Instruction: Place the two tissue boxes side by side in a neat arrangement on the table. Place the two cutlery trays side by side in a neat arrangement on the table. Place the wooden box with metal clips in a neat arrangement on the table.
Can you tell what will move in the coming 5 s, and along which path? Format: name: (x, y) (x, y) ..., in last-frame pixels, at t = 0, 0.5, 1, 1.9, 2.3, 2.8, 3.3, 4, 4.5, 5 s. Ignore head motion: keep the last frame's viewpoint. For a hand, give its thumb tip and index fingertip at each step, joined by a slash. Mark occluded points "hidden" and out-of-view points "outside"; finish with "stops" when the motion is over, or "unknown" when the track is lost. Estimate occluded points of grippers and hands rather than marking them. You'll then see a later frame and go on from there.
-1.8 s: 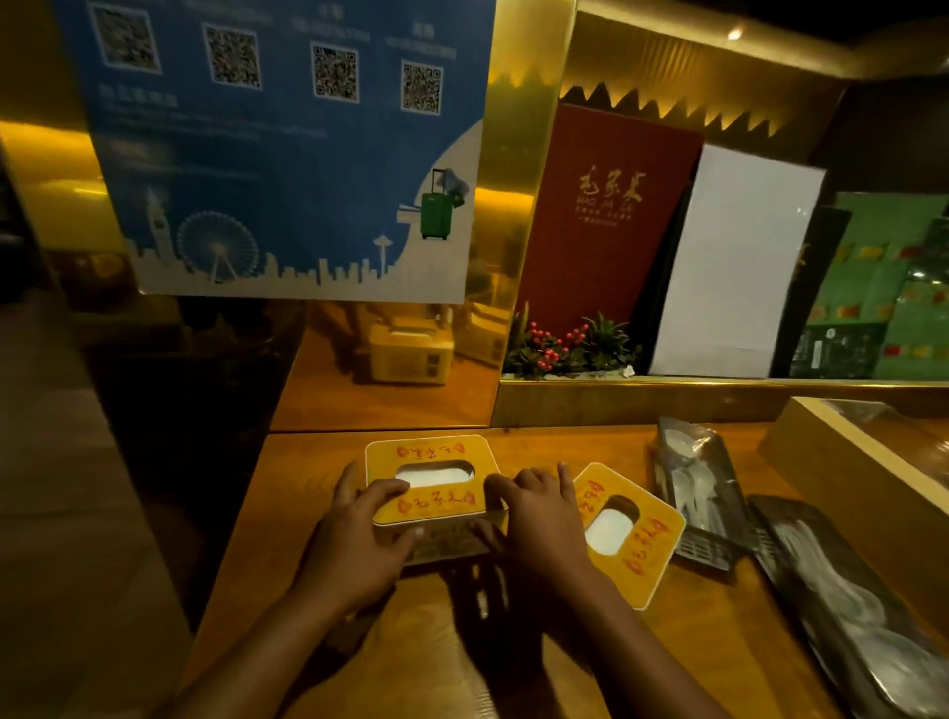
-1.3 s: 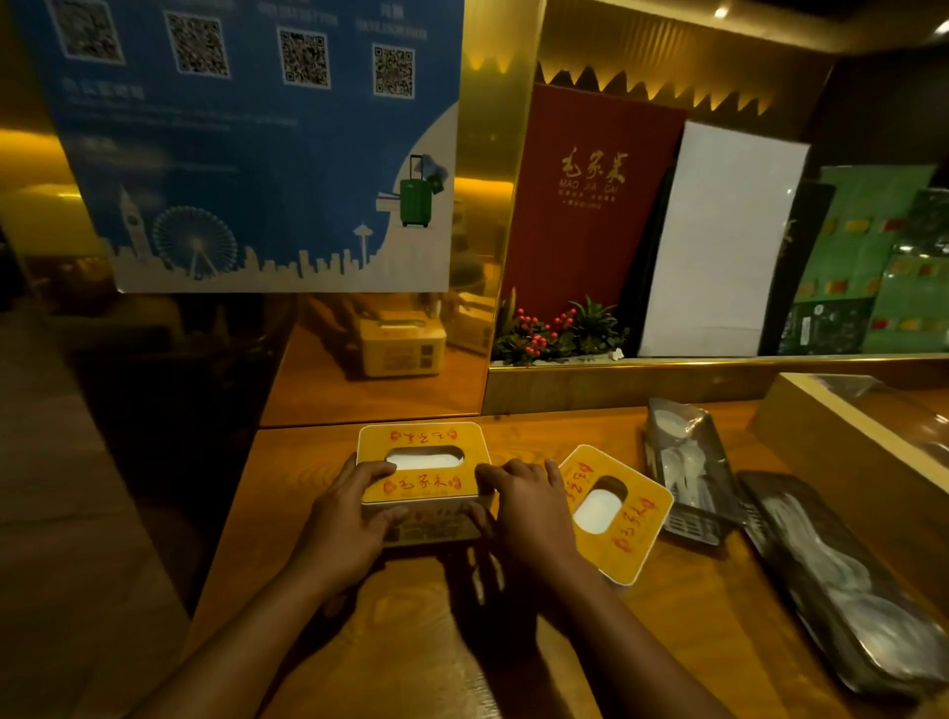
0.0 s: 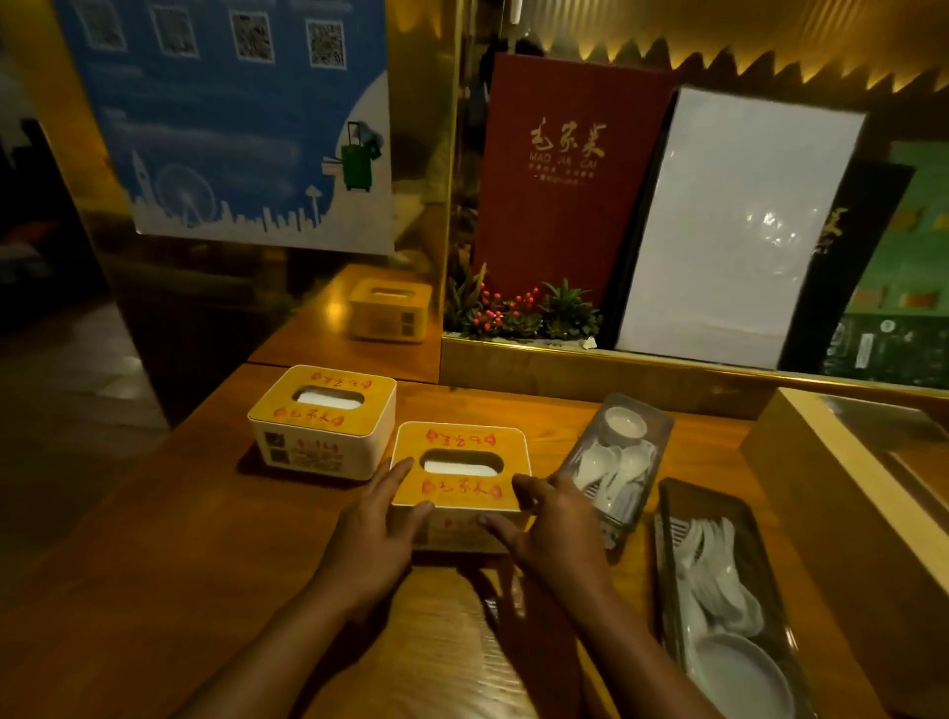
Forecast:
yellow-topped tissue box: (461, 483) (452, 473) (440, 469) stops
cutlery tray with spoons and small cup: (612, 465) (612, 465) (605, 473) (586, 511) (579, 506) stops
cutlery tray with spoons and bowl: (724, 608) (724, 608) (724, 608) (717, 594) (742, 599) (732, 571) (783, 552) stops
wooden box with clear lid: (867, 519) (867, 519) (867, 519) (867, 519) (867, 519) (867, 519) (887, 545) (808, 540) (813, 519) (821, 500)
left hand: (429, 502)/(414, 450) (419, 492)/(407, 441) (506, 543)/(520, 500) (606, 601)/(600, 538) (789, 685)/(731, 603) (768, 647)/(724, 576) outside outside/(884, 524) outside/(809, 477) (875, 461)/(798, 444)
right hand: (482, 516)/(512, 474) (519, 515)/(526, 452) (583, 558)/(597, 489) (689, 698)/(696, 557) outside/(759, 617) (787, 686)/(767, 588) outside outside outside outside

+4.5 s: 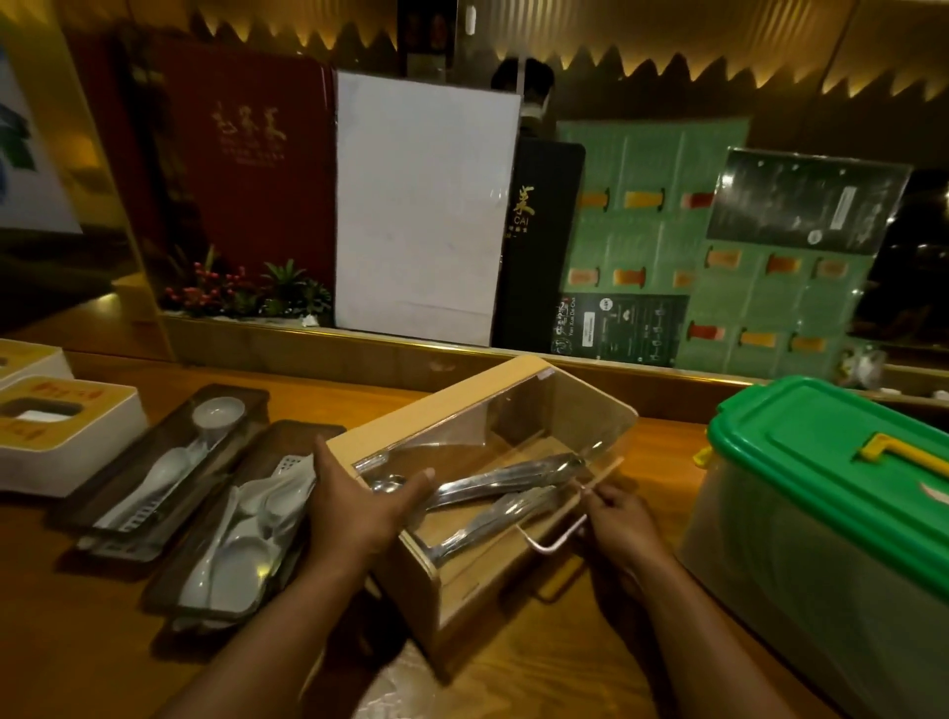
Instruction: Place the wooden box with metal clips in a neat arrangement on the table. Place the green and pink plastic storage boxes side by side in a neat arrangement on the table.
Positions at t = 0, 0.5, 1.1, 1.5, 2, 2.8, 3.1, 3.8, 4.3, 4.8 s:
wooden box with clear lid: (482, 489) (497, 474) (516, 477) (516, 478) (497, 471) (445, 435) stops
green-lidded plastic storage box: (830, 526) (830, 526) (830, 526) (830, 526) (830, 526) outside outside (937, 551) (910, 534) (881, 530)
left hand: (439, 473)/(330, 429) (415, 417)/(387, 405) (411, 398)/(390, 392) (409, 397)/(389, 387) (410, 396)/(381, 369) outside outside/(891, 513) (832, 473)/(760, 429) (826, 462)/(772, 428) outside
right hand: (582, 491)/(566, 495) (572, 499)/(559, 510) (544, 513)/(583, 527) (543, 527)/(589, 545) (601, 544)/(616, 544) outside outside outside outside outside

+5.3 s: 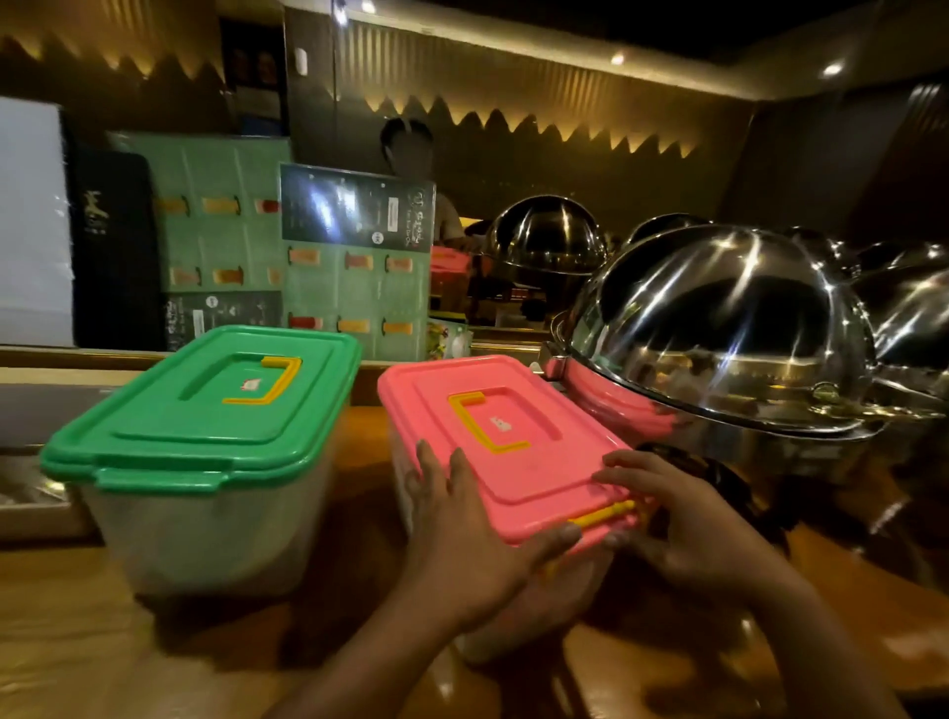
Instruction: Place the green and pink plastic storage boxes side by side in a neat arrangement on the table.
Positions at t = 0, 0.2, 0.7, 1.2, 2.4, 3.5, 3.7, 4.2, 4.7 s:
green-lidded plastic storage box: (220, 452) (220, 452) (220, 452) (220, 452) (248, 452) (300, 440) (311, 436) (317, 431) (318, 424)
pink-lidded plastic storage box: (507, 482) (498, 478) (485, 454) (480, 439) (511, 417) stops
left hand: (573, 527)/(448, 440) (526, 481)/(442, 421) (468, 438)/(432, 402) (464, 419)/(429, 386) (168, 412)/(143, 344) (186, 465)/(197, 368) (216, 459)/(208, 367) (227, 459)/(206, 365) (194, 485)/(168, 375)
right hand: (605, 538)/(589, 475) (573, 528)/(577, 463) (526, 486)/(549, 448) (510, 464)/(538, 429) (235, 457)/(294, 416) (282, 460)/(349, 411) (292, 454)/(361, 407) (300, 455)/(362, 430) (264, 449)/(321, 406)

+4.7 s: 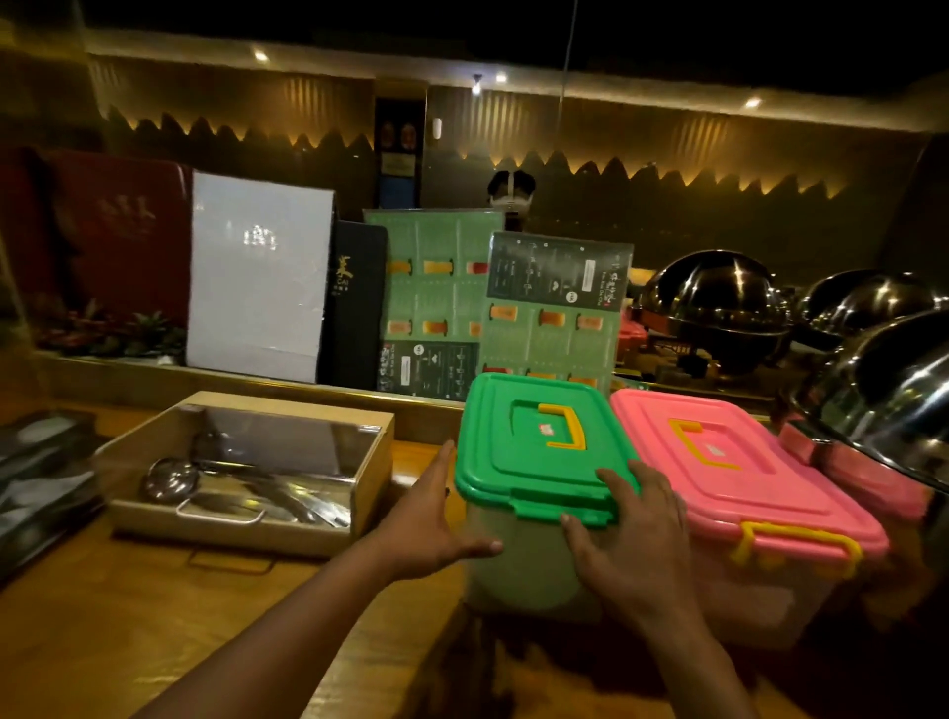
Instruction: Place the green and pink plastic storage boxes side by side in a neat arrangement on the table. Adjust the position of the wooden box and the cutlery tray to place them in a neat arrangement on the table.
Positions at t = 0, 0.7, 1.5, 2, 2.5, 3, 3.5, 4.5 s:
cutlery tray with spoons and bowl: (37, 511) (37, 511) (37, 511) (37, 511) (37, 511) (37, 511) (37, 511) (10, 503)
wooden box with clear lid: (249, 471) (277, 476) (297, 485) (335, 496) (343, 500) (352, 496) stops
green-lidded plastic storage box: (543, 482) (591, 483) stops
left hand: (506, 544)/(467, 433) (177, 474)/(153, 412) (194, 481)/(194, 440) (236, 497)/(226, 457) (252, 507)/(240, 468) (259, 505)/(246, 464) (259, 504)/(243, 459) (14, 491)/(31, 457)
right hand: (565, 518)/(598, 476) (305, 496)/(343, 458) (357, 507)/(380, 476) (406, 528)/(426, 500) (434, 553)/(443, 523) (441, 542)/(450, 519) (435, 547)/(448, 515) outside

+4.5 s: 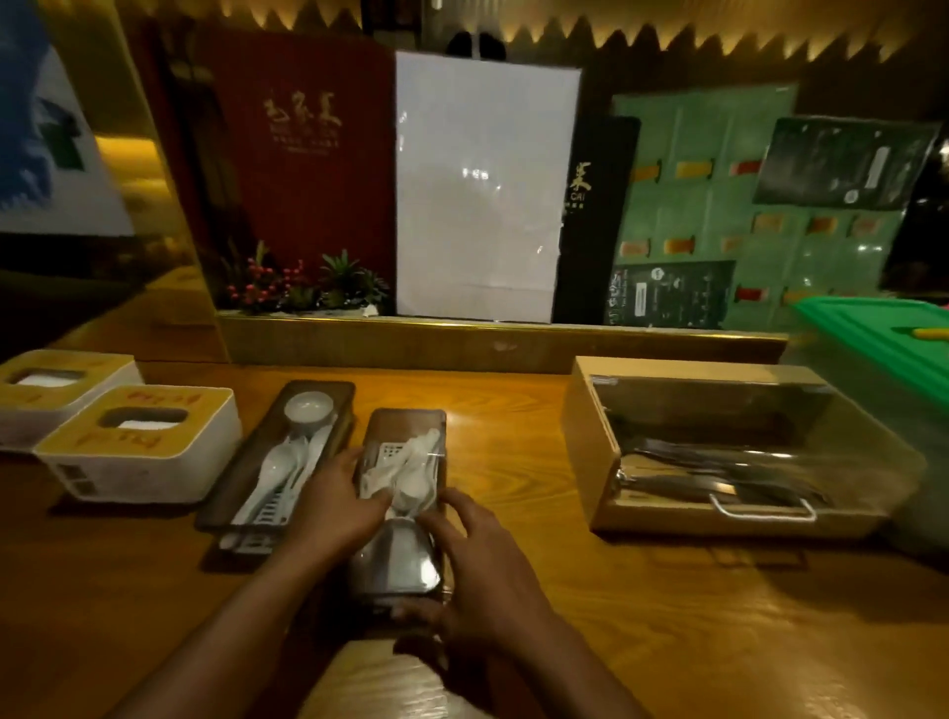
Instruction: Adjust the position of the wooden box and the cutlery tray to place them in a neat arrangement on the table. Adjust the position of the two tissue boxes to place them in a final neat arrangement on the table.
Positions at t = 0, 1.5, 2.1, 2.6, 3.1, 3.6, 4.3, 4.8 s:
cutlery tray with spoons and small cup: (282, 463) (282, 463) (282, 463) (313, 465) (410, 463) (461, 467) (466, 464) (465, 455)
cutlery tray with spoons and bowl: (400, 504) (541, 468) (551, 460) stops
left hand: (391, 489)/(373, 446) (532, 465)/(522, 433) (358, 431)/(354, 402) (305, 436)/(284, 404) (406, 465)/(383, 417) (466, 473)/(446, 423) (471, 462)/(448, 418) (349, 438)/(341, 396)
right hand: (391, 609)/(413, 499) (566, 576)/(575, 514) (323, 524)/(351, 461) (299, 532)/(307, 475) (477, 492)/(509, 442) (472, 498)/(521, 457) (465, 512)/(521, 457) (336, 484)/(371, 437)

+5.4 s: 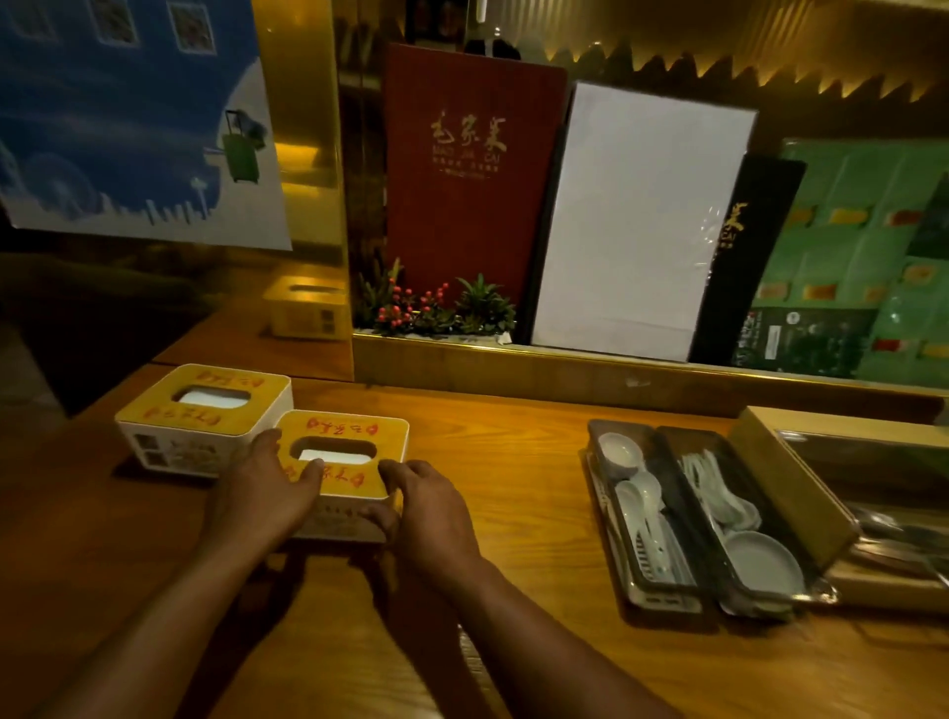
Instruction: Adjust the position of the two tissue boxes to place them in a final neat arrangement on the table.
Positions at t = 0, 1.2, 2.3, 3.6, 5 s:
yellow-topped tissue box: (205, 418) (205, 418) (205, 415) (413, 445) (405, 444)
yellow-topped tissue box: (338, 471) (525, 461) (544, 456) stops
left hand: (324, 459)/(280, 423) (515, 476)/(498, 437) (138, 484)/(119, 443) (370, 492)/(368, 444) (362, 494)/(354, 439)
right hand: (364, 503)/(382, 458) (585, 482)/(589, 446) (219, 459)/(245, 399) (435, 488)/(457, 441) (446, 482)/(460, 444)

